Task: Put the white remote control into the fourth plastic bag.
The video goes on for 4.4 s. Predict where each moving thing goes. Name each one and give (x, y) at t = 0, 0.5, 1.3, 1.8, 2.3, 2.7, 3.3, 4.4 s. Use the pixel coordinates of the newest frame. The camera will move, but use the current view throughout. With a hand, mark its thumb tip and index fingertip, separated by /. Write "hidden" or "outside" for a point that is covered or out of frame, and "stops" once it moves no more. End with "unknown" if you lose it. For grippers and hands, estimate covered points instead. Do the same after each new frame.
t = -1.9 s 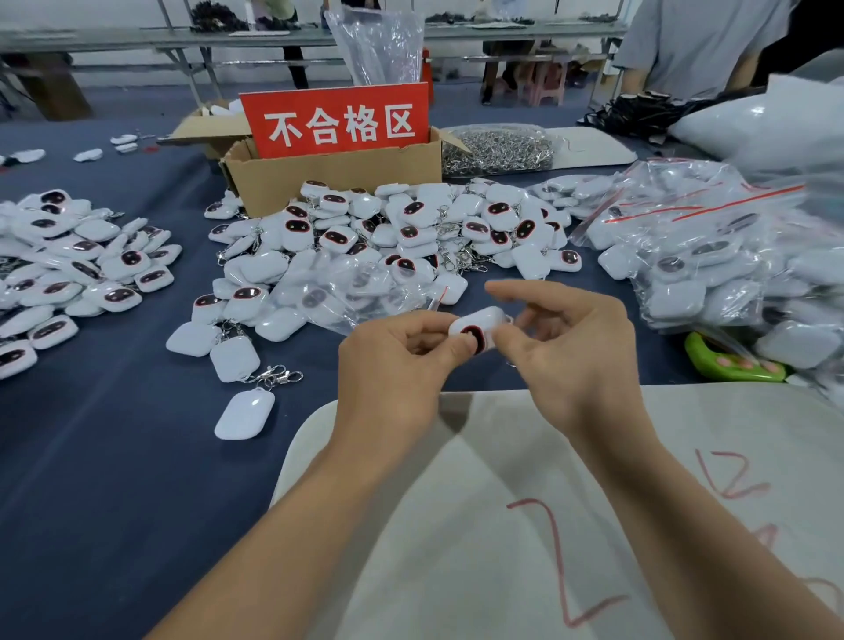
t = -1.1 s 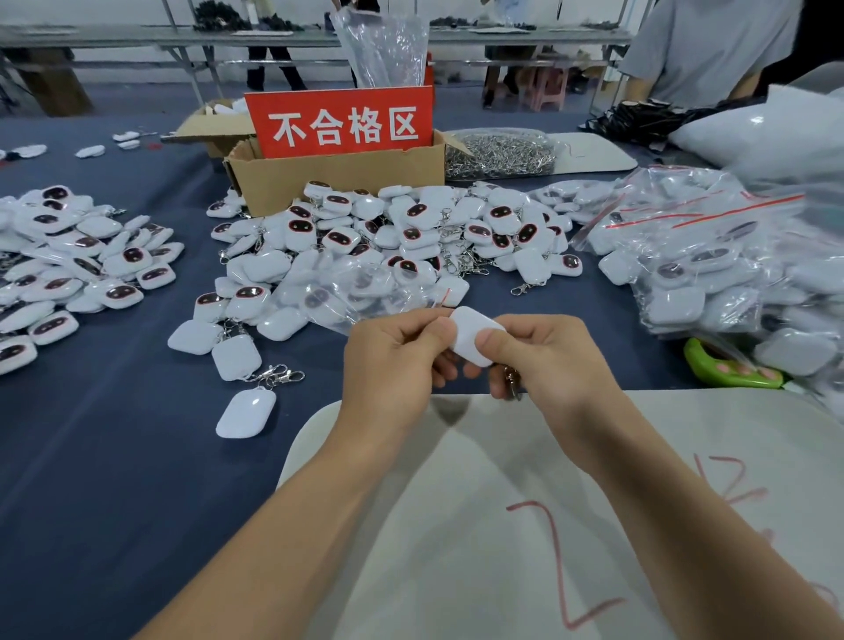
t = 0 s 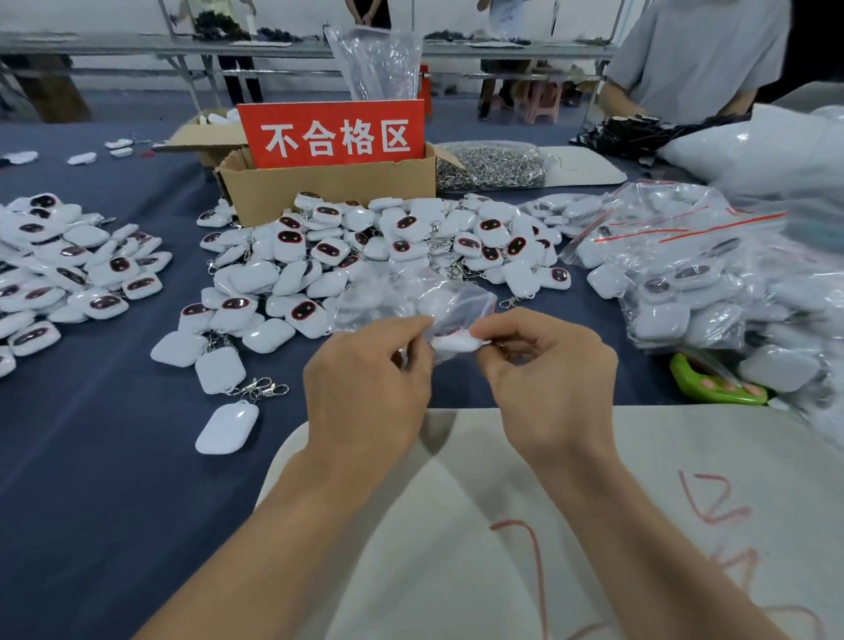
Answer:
clear zip bag with red seal: (409, 303) (429, 333) (348, 342) (305, 353) stops
white keychain remote control: hidden hidden (475, 328) (465, 348) (461, 356) (454, 362) (462, 352) (442, 334)
left hand: (418, 335)/(432, 325) (398, 319)/(413, 302) (413, 373)/(422, 329) (438, 339)/(454, 309) (438, 348)/(455, 324) (450, 345)/(453, 335) (454, 342)/(460, 329) (419, 306)/(440, 312)
right hand: (482, 344)/(470, 339) (464, 348)/(426, 327) (487, 320)/(497, 354) (471, 345)/(454, 345) (468, 349)/(455, 349) (464, 353)/(445, 353) (467, 365)/(450, 345) (462, 343)/(441, 309)

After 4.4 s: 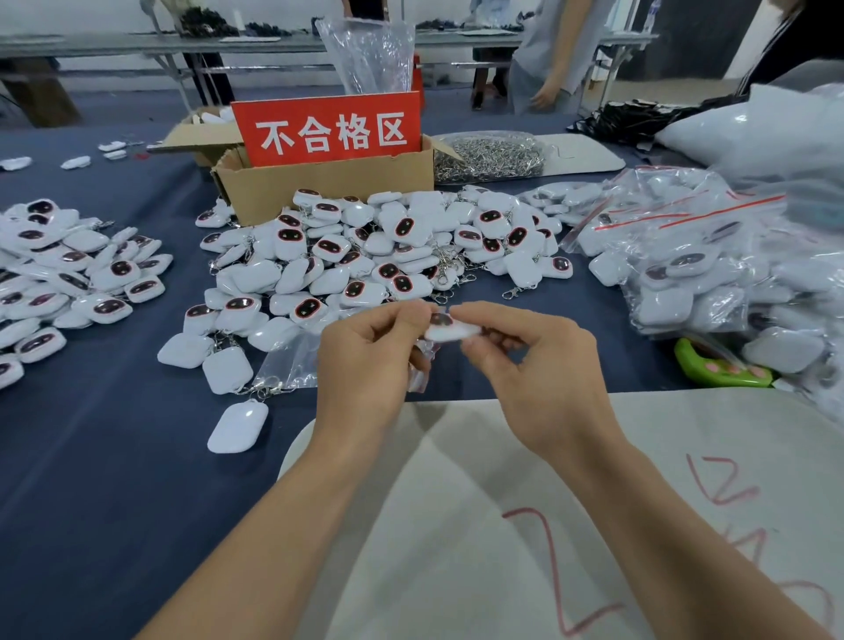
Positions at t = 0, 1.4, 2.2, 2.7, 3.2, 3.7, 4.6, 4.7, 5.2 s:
clear zip bag with red seal: (303, 356) (345, 344) (349, 359) (332, 277) (343, 296) (346, 290) (298, 352) (312, 353) (312, 353)
white keychain remote control: (448, 327) (472, 324) (466, 339) hidden hidden hidden hidden hidden hidden
white keychain remote control: hidden hidden (394, 310) (394, 310) (394, 310) (394, 310) (490, 329) (489, 334) (456, 313)
left hand: (424, 300)/(445, 305) (421, 347)/(431, 330) (456, 343)/(495, 310) (287, 243)/(298, 200) (259, 232)/(275, 178) (301, 254)/(320, 218) (399, 350)/(421, 318) (431, 332)/(450, 303) (451, 309)/(445, 299)
right hand: (468, 335)/(447, 302) (490, 304)/(471, 332) (468, 346)/(451, 358) (489, 335)/(469, 323) (459, 355)/(440, 349) (466, 351)/(440, 347) (488, 331)/(476, 321) (487, 333)/(492, 316) (468, 337)/(455, 360)

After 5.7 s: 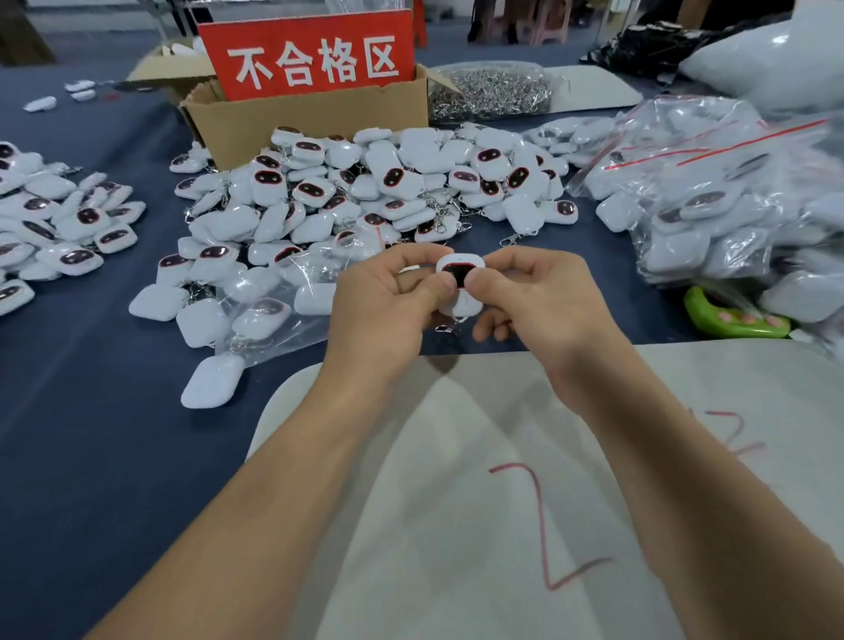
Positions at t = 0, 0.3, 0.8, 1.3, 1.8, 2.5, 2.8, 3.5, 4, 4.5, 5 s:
white keychain remote control: (460, 284) (466, 292) (447, 294) (468, 283) (464, 278) (484, 276) (466, 280) (452, 262) (462, 271) (459, 274) (484, 276)
left hand: (442, 282)/(454, 262) (451, 291)/(456, 271) (438, 297)/(441, 280) (465, 289)/(464, 276) (453, 282)/(452, 271) (473, 272)/(479, 258) (451, 262)/(465, 259) (444, 251)/(458, 265) (436, 252)/(453, 249) (456, 279)/(456, 254) (399, 260)/(367, 257)
right hand: (467, 277)/(462, 281) (474, 288)/(473, 297) (456, 316)/(448, 306) (471, 302)/(469, 293) (468, 294)/(470, 285) (492, 277)/(487, 270) (476, 284)/(474, 262) (458, 272)/(464, 305) (474, 282)/(463, 257) (469, 284)/(462, 250) (499, 279)/(491, 255)

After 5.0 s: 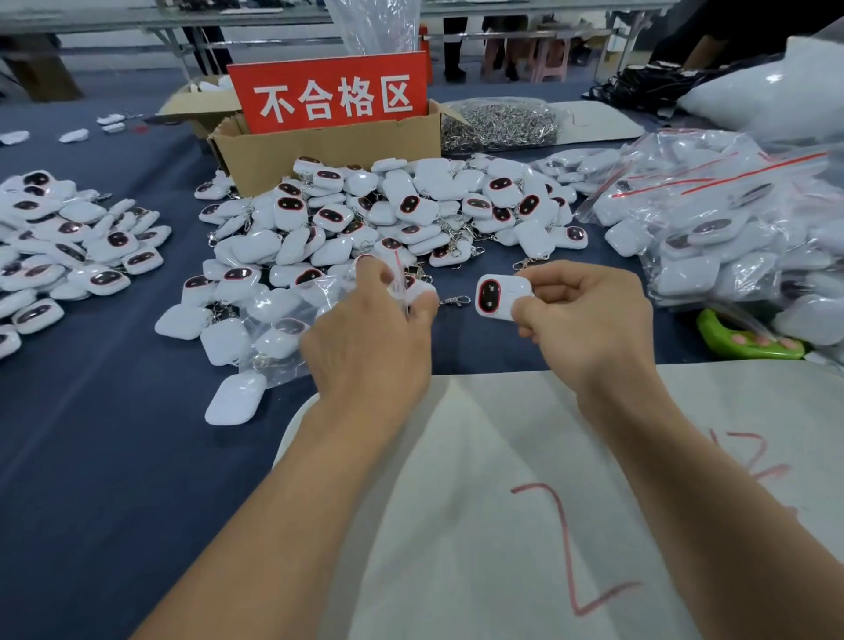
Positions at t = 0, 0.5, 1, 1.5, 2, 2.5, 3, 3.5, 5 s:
clear zip bag with red seal: (303, 323) (364, 316) (442, 295) (351, 236) (343, 339) stops
white keychain remote control: (502, 297) (496, 270) hidden hidden hidden hidden hidden hidden hidden
white keychain remote control: hidden hidden hidden (406, 291) (529, 312) (504, 329) (504, 330) (506, 330) (507, 303)
left hand: (418, 281)/(387, 279) (456, 286)/(459, 285) (418, 256)/(438, 255) (308, 188)/(335, 186) (507, 360)/(529, 343) (489, 315)/(501, 295) (484, 332)/(491, 288) (475, 349)/(491, 290) (498, 306)/(499, 260)
right hand: (515, 301)/(508, 277) (508, 285)/(506, 272) (481, 298)/(458, 262) (410, 323)/(403, 280) (534, 338)/(513, 282) (496, 325)/(471, 318) (503, 342)/(473, 324) (494, 344)/(473, 328) (506, 323)/(506, 300)

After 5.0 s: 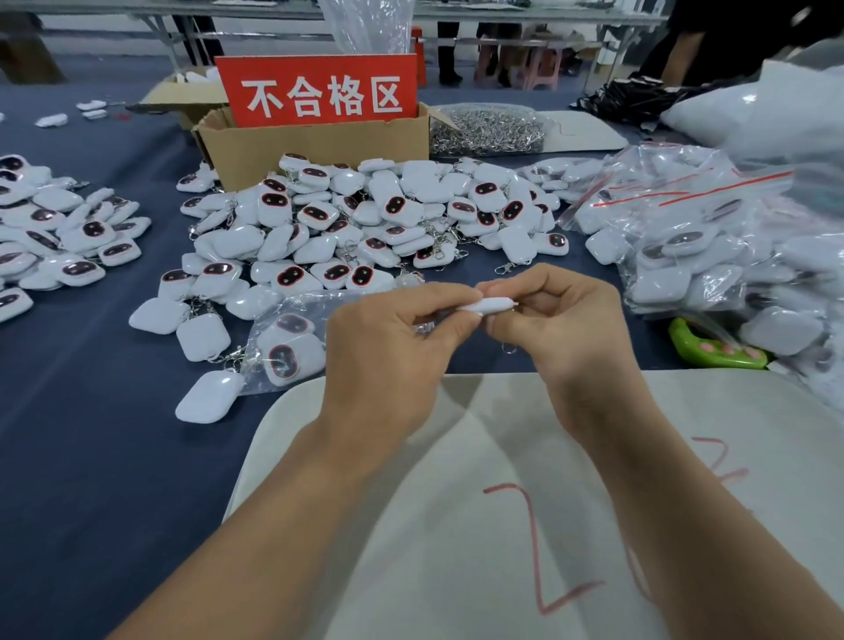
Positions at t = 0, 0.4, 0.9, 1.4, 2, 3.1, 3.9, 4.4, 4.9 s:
clear zip bag with red seal: (301, 338) (301, 338) (301, 338) (317, 333) (392, 334) (382, 328) (382, 338) stops
white keychain remote control: (485, 306) (491, 316) (473, 303) (483, 292) (467, 325) hidden hidden hidden hidden
white keychain remote control: hidden hidden hidden hidden hidden hidden (472, 279) (535, 287) (481, 307)
left hand: (476, 309)/(479, 264) (490, 343)/(501, 276) (452, 275)/(468, 293) (422, 308)/(409, 327) (264, 256)/(293, 264) (425, 318)/(436, 293) (367, 295)/(384, 274) (321, 309)/(352, 289) (438, 277)/(454, 254)
right hand: (485, 327)/(485, 304) (492, 295)/(490, 311) (487, 287)/(492, 327) (498, 303)/(492, 315) (476, 322)/(490, 350) (440, 266)/(434, 274) (467, 294)/(481, 261) (525, 297)/(524, 287) (484, 299)/(463, 309)

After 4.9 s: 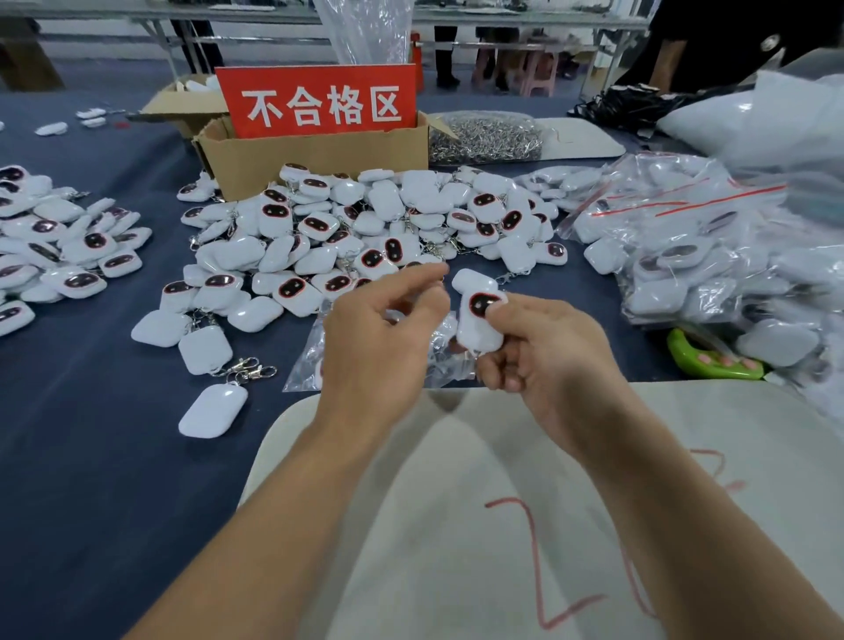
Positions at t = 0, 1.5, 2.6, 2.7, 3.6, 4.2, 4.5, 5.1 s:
clear zip bag with red seal: (382, 350) (382, 350) (382, 350) (382, 350) (347, 343) (386, 349) stops
white keychain remote control: (481, 319) (472, 303) (472, 287) (477, 297) (467, 327) hidden hidden hidden
white keychain remote control: (475, 281) (475, 281) (475, 281) (475, 281) (475, 281) (475, 281) (489, 296) (465, 317)
left hand: (439, 291)/(455, 269) (458, 301)/(463, 273) (459, 309)/(461, 251) (458, 299)/(468, 263) (454, 315)/(451, 339) (268, 275)/(299, 273) (307, 270)/(332, 263) (457, 290)/(470, 271)
right hand: (484, 312)/(463, 321) (480, 320)/(460, 311) (495, 292)/(474, 300) (500, 277)/(482, 326) (461, 336)/(461, 341) (507, 300)/(499, 256) (494, 305)/(476, 285) (479, 316)/(463, 311)

